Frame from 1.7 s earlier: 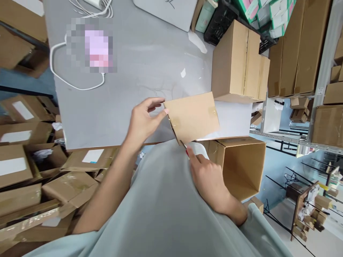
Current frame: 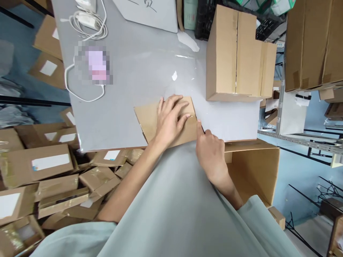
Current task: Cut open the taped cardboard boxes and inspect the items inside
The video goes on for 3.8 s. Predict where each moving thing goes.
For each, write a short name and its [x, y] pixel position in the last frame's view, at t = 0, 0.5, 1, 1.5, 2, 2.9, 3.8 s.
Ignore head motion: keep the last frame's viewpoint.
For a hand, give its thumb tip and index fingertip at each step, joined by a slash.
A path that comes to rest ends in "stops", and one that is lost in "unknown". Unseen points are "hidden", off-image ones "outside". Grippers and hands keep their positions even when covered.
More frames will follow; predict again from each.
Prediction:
small cardboard box: [166, 123] [169, 120] [169, 120] [169, 120] [169, 120] [143, 129] [156, 124]
red and black utility knife: [203, 130] [204, 142] [200, 129] [200, 128] [201, 132] [191, 124] [184, 122]
left hand: [191, 112]/[191, 105] [191, 114]/[192, 106] [192, 114]/[193, 105] [192, 114]/[193, 105] [192, 114]/[192, 104] [91, 130]/[98, 126] [138, 130]/[138, 114]
right hand: [206, 138]/[199, 121] [208, 153]/[202, 135] [205, 146]/[199, 128] [206, 145]/[200, 126] [208, 150]/[201, 133] [185, 121]/[190, 125] [177, 128]/[187, 125]

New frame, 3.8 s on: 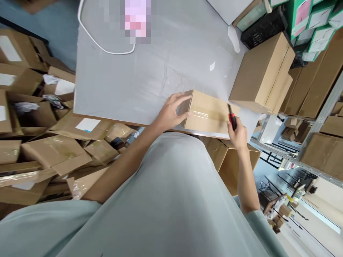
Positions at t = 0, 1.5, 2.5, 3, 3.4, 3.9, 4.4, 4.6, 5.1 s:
small cardboard box: [206, 112] [207, 114] [213, 113] [205, 114] [221, 115] [223, 114] stops
red and black utility knife: [232, 118] [219, 117] [246, 124] [233, 127] [242, 123] [244, 121] [221, 124] [217, 125] [210, 121]
left hand: [190, 113]/[189, 97] [191, 118]/[193, 101] [202, 118]/[189, 99] [178, 114]/[167, 94] unknown
right hand: [228, 121]/[229, 121] [218, 119]/[222, 118] [244, 123]/[243, 125] [233, 122]/[228, 127] [242, 122]/[241, 120] [241, 120]/[241, 119] [223, 130]/[225, 116] [217, 130]/[216, 115] [213, 129]/[214, 111]

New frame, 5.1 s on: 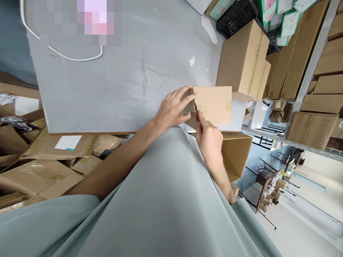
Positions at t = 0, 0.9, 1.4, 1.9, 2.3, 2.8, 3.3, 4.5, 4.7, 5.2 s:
small cardboard box: [210, 108] [216, 110] [207, 108] [208, 111] [207, 110] [203, 110] [204, 111] [199, 110] [193, 112] [176, 109]
red and black utility knife: [198, 117] [246, 120] [246, 122] [252, 119] [245, 120] [242, 120] [242, 122] [227, 118] [225, 116] [227, 121]
left hand: [191, 112]/[198, 94] [195, 111]/[209, 92] [227, 98]/[229, 91] [225, 104]/[225, 95] [226, 104]/[228, 97] [227, 105]/[229, 97] [227, 106]/[230, 99] [192, 104]/[176, 89] [183, 101]/[169, 91] [137, 91]/[132, 98]
right hand: [201, 124]/[200, 107] [236, 121]/[233, 126] [228, 123]/[225, 128] [231, 124]/[227, 115] [228, 125]/[226, 117] [228, 127]/[227, 117] [228, 129]/[228, 120] [221, 120]/[219, 120] [220, 119]/[219, 117] [209, 108]/[200, 110]

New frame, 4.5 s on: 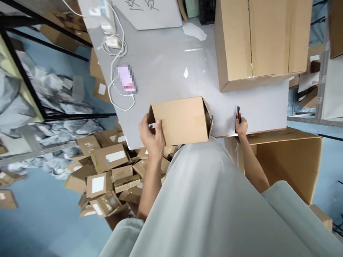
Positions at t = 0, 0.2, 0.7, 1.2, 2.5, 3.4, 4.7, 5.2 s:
small cardboard box: [180, 121] [176, 124] [163, 125] [183, 119] [185, 114] [192, 114] hidden hidden
red and black utility knife: [238, 116] [235, 115] [227, 125] stops
yellow book with blue spine: hidden hidden hidden hidden [196, 110] [192, 110] [169, 131] [165, 133]
white foam wrapping sheet: hidden hidden hidden [188, 118] [188, 118] [193, 111] [102, 194] [123, 177]
left hand: [158, 121]/[146, 111] [151, 120]/[145, 113] [123, 122]/[129, 126] unknown
right hand: [238, 119]/[237, 118] [237, 118]/[237, 115] [204, 113]/[201, 115] [218, 117]/[220, 111] [204, 85]/[205, 89] [201, 92]/[199, 95] [183, 140]/[192, 115] [196, 131]/[196, 122]

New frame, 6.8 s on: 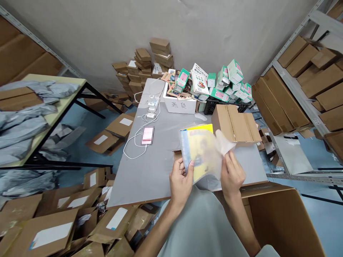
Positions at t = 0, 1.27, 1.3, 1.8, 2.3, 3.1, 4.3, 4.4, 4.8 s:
yellow book with blue spine: [199, 152] [207, 165] [207, 164] [160, 165] [166, 171] [167, 174] [197, 139] [193, 134] [218, 140]
white foam wrapping sheet: [212, 153] [218, 154] [218, 154] [232, 153] [218, 158] [199, 165] [195, 166] stops
left hand: [194, 161]/[190, 159] [197, 167]/[201, 164] [198, 167]/[201, 164] [155, 175]/[149, 170] [155, 183]/[152, 176] [160, 184]/[155, 176] [193, 160]/[189, 153] [190, 157]/[188, 151] [198, 166]/[191, 142]
right hand: [222, 157]/[219, 153] [227, 155]/[221, 163] [227, 155]/[221, 162] [242, 151]/[244, 147] unknown

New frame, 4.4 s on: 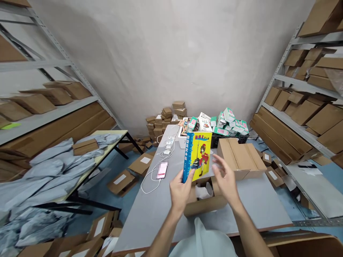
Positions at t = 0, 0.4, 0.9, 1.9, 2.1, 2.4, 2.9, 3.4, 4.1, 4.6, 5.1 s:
yellow book with blue spine: [197, 156] [211, 158] [202, 160] [200, 165] [195, 159] [203, 153] [201, 160] [193, 152] [202, 167] [201, 156] [195, 142]
left hand: [195, 170]/[195, 169] [201, 177]/[196, 162] [196, 173]/[197, 171] [195, 178]/[196, 174] [190, 172]/[191, 169] [198, 181]/[199, 165] [192, 173]/[195, 169] [189, 172]/[191, 166] [187, 169]/[187, 167] [192, 157]/[191, 161] [188, 150]/[188, 145]
right hand: [211, 164]/[213, 155] [210, 164]/[210, 163] [208, 163]/[212, 155] [204, 165]/[201, 164] [203, 162]/[205, 155] [192, 167]/[195, 164] [201, 164]/[201, 162] [186, 170]/[189, 161] [202, 172]/[200, 169] [206, 157]/[206, 159] [201, 145]/[200, 142]

